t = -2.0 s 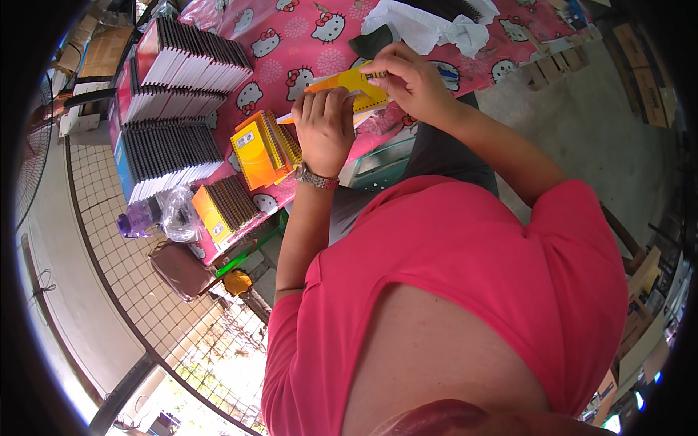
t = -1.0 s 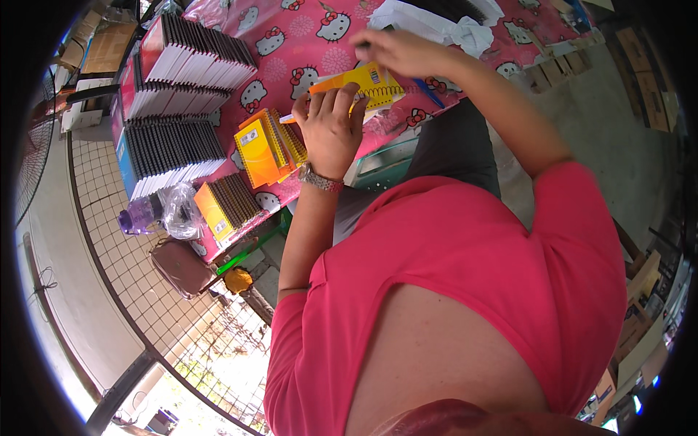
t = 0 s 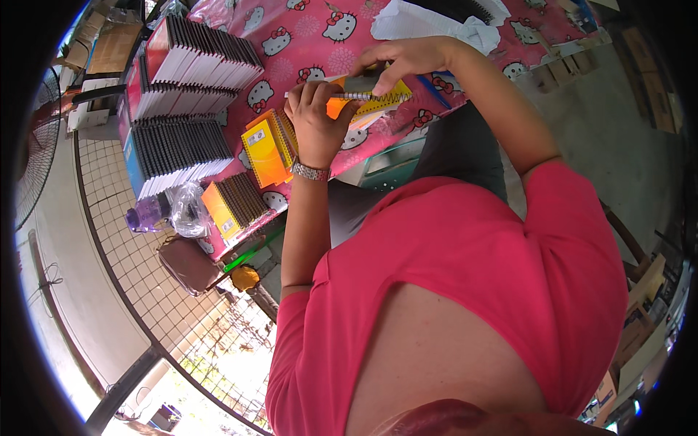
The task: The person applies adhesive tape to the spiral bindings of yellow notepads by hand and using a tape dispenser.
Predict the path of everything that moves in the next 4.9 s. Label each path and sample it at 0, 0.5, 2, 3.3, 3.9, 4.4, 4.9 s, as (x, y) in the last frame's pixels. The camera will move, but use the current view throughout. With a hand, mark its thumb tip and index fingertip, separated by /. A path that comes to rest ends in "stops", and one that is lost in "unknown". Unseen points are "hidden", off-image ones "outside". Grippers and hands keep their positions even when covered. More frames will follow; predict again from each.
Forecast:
yellow-orange notepad: (336, 100) (342, 97) (343, 81) (254, 116) (265, 149) stops
yellow-orange notepad: (368, 93) (368, 93) (368, 93) (368, 93) (366, 90) (339, 92) (333, 94)
dark rubber pad: (361, 83) (340, 71) (377, 42) stops
blue-handled pliers: (435, 85) (435, 85) (422, 76) (406, 78) (440, 83) stops
black spiral coil: (376, 97) (344, 90) (331, 66) (258, 119) (280, 140) stops
left hand: (352, 101)/(338, 89) (324, 100)/(311, 91) (316, 95)/(304, 90) (240, 126)/(238, 116) (358, 108)/(350, 86) (345, 100)/(349, 86) (355, 87)/(345, 82)
right hand: (381, 95)/(354, 80) (358, 72)/(330, 72) (421, 92)/(425, 58) (407, 93)/(407, 65) (423, 9)/(433, 4) outside (380, 65)/(368, 60)

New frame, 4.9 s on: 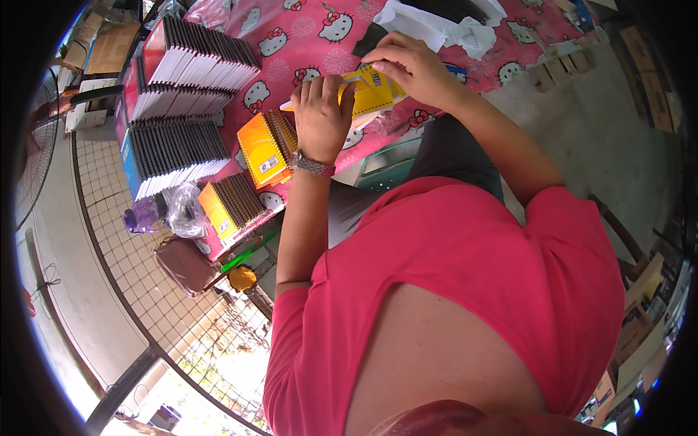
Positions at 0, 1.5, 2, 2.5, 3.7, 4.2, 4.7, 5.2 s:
yellow-orange notepad: (326, 94) (327, 96) (331, 99) (339, 97) (341, 84) (346, 94) (343, 89) (255, 123)
dark rubber pad: (370, 40) (370, 40) (359, 79) (365, 69) (380, 42) stops
blue-handled pliers: (454, 72) (454, 72) (454, 72) (454, 72) (424, 64) (387, 98) (333, 127) (388, 77)
black spiral coil: (371, 72) (393, 81) (379, 96) (371, 94) (332, 69) (335, 79) (334, 82) (232, 127)
left hand: (350, 87)/(340, 81) (363, 91)/(354, 77) (358, 100)/(340, 89) (366, 102)/(342, 88) (310, 99)/(307, 93) (316, 102)/(312, 101) (316, 112)/(312, 103) (243, 151)/(234, 145)
right hand: (375, 65)/(364, 60) (362, 62)/(359, 60) (374, 84)/(351, 79) (385, 86)/(356, 79) (408, 66)/(407, 44) (393, 114)/(382, 75) (349, 138)/(324, 110) (391, 92)/(385, 66)

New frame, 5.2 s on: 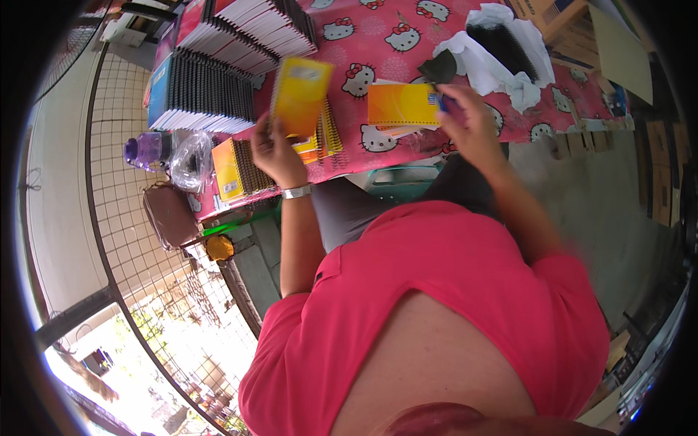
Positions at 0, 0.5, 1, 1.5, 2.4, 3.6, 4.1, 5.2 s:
yellow-orange notepad: (300, 97) (296, 119) (292, 125) stops
yellow-orange notepad: (404, 105) (404, 105) (398, 103) (375, 91) (396, 98) (379, 101) (378, 103) (389, 85)
dark rubber pad: (438, 68) (438, 68) (438, 68) (438, 68) (438, 68) (430, 92) (423, 89) (426, 66)
blue-handled pliers: (443, 100) (478, 119) stops
black spiral coil: (276, 93) (313, 117) stops
black spiral coil: hidden hidden hidden (434, 88) (434, 96) (423, 109) (425, 106) (383, 69)
left hand: (278, 119)/(271, 111) (290, 128)/(281, 120) (406, 126)/(417, 116) (407, 96)/(406, 85) (421, 103)/(418, 90) (406, 115)/(392, 103) (404, 113)/(391, 95) (361, 88)/(354, 84)
right hand: (440, 114)/(443, 89) (498, 46)/(506, 39) (483, 43)/(486, 34) (439, 90)/(426, 77) (446, 106)/(438, 90) (449, 102)/(418, 93) (440, 101)/(407, 94) (419, 68)/(424, 48)

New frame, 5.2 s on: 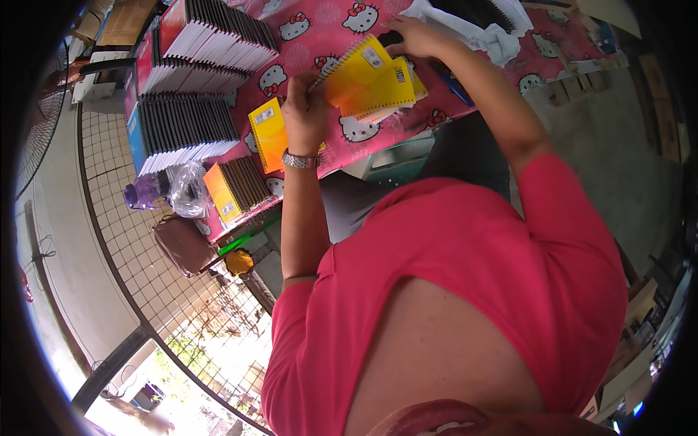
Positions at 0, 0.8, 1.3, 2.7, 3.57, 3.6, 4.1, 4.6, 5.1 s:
yellow-orange notepad: (356, 72) (359, 75) (352, 79) (269, 135) stops
yellow-orange notepad: (380, 90) (380, 90) (380, 90) (361, 80) (369, 86) (368, 85) (365, 81) (371, 92) (368, 90)
dark rubber pad: (392, 41) (396, 38) (396, 38) (396, 38) (396, 38) (396, 38) (384, 40) (401, 62) (398, 74)
blue-handled pliers: (452, 82) (364, 122) (358, 132) (464, 81) stops
black spiral coil: (341, 60) (349, 63) (345, 72) (286, 129) stops
black spiral coil: hidden hidden hidden hidden (403, 77) (403, 78) (414, 75) (417, 98) (406, 91)
left hand: (326, 84)/(319, 81) (332, 94)/(324, 91) (330, 103)/(325, 96) (361, 86)/(367, 71) (388, 83)/(383, 66) (389, 83)/(384, 66) (391, 82)/(388, 71) (385, 99)/(370, 85) (388, 98)/(369, 81)
right hand: (385, 46)/(386, 24) (369, 133)/(360, 97) (351, 137)/(341, 113) outside (400, 75)/(396, 57) (400, 76)/(397, 58) (383, 47)/(391, 33) (425, 67)/(387, 69) (415, 73)/(387, 73)

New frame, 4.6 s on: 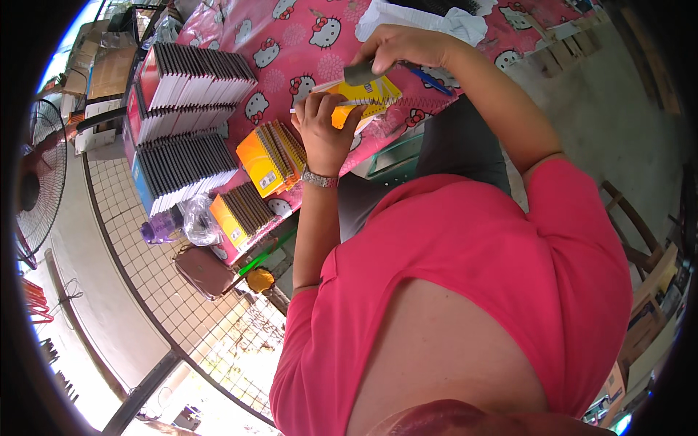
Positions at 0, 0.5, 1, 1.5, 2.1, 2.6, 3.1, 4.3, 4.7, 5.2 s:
yellow-orange notepad: (336, 109) (333, 107) (332, 108) (336, 108) (338, 97) (340, 95) (338, 91) (275, 119) (261, 159) (257, 166)
yellow-orange notepad: (363, 93) (363, 93) (363, 93) (363, 93) (363, 93) (363, 93) (363, 93) (363, 93) (363, 93) (347, 98)
dark rubber pad: (362, 72) (361, 84) (354, 81) (327, 81) (360, 47) stops
blue-handled pliers: (430, 77) (430, 77) (430, 77) (430, 77) (418, 70) (349, 127) (328, 137) (347, 111) (425, 80) (425, 80)
black spiral coil: (387, 102) (375, 99) (364, 99) (349, 99) (330, 81) (330, 80) (330, 82) (259, 120) (275, 148) (270, 157)
left hand: (359, 109)/(341, 98) (362, 107)/(339, 94) (356, 106)/(334, 97) (334, 108)/(313, 98) (309, 109)/(306, 110) (313, 109)/(308, 107) (318, 116)/(316, 111) (267, 153)/(259, 147) (263, 180)/(252, 180) (355, 124)/(359, 108)
right hand: (384, 72)/(351, 80) (375, 80)/(351, 84) (368, 82)/(350, 81) (339, 83)/(323, 88) (415, 74)/(414, 53) (360, 139)/(344, 107) (343, 140)/(322, 118) (351, 121)/(338, 100) (426, 11)/outside (416, 2)/outside

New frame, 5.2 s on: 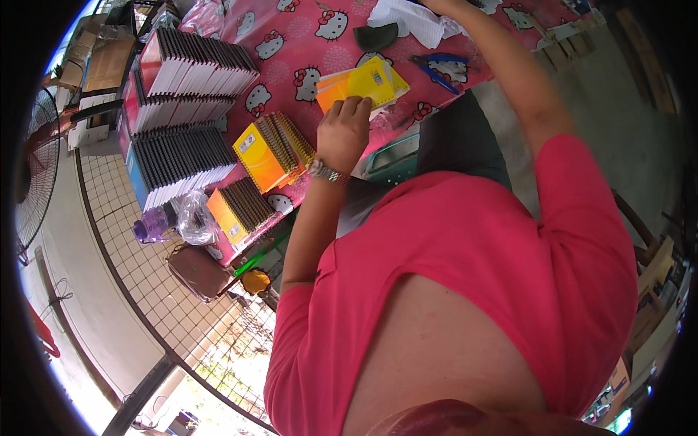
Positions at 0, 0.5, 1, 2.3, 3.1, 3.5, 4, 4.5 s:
yellow-orange notepad: (356, 88) (330, 86) (331, 82) (344, 77) (336, 92) (334, 87) (345, 92) (352, 93)
dark rubber pad: (375, 37) (375, 37) (375, 37) (375, 37) (375, 37) (359, 37) (381, 63) (346, 73)
black spiral coil: hidden hidden (388, 44) (385, 54) (402, 83) (382, 84) (378, 91) (362, 85)
left hand: (363, 116)/(367, 100) (368, 80)/(339, 75) (365, 55)/(355, 57) (377, 59)/(365, 53) (379, 83)/(366, 76) (359, 92)/(352, 77) (366, 96)/(351, 83) (339, 96)/(326, 86)
right hand: (421, 0)/outside (395, 4)/outside (382, 42)/(370, 37) (389, 60)/(373, 45) (368, 53)/(367, 50) (355, 46)/(362, 33) (390, 80)/(369, 76) (359, 82)/(341, 81)

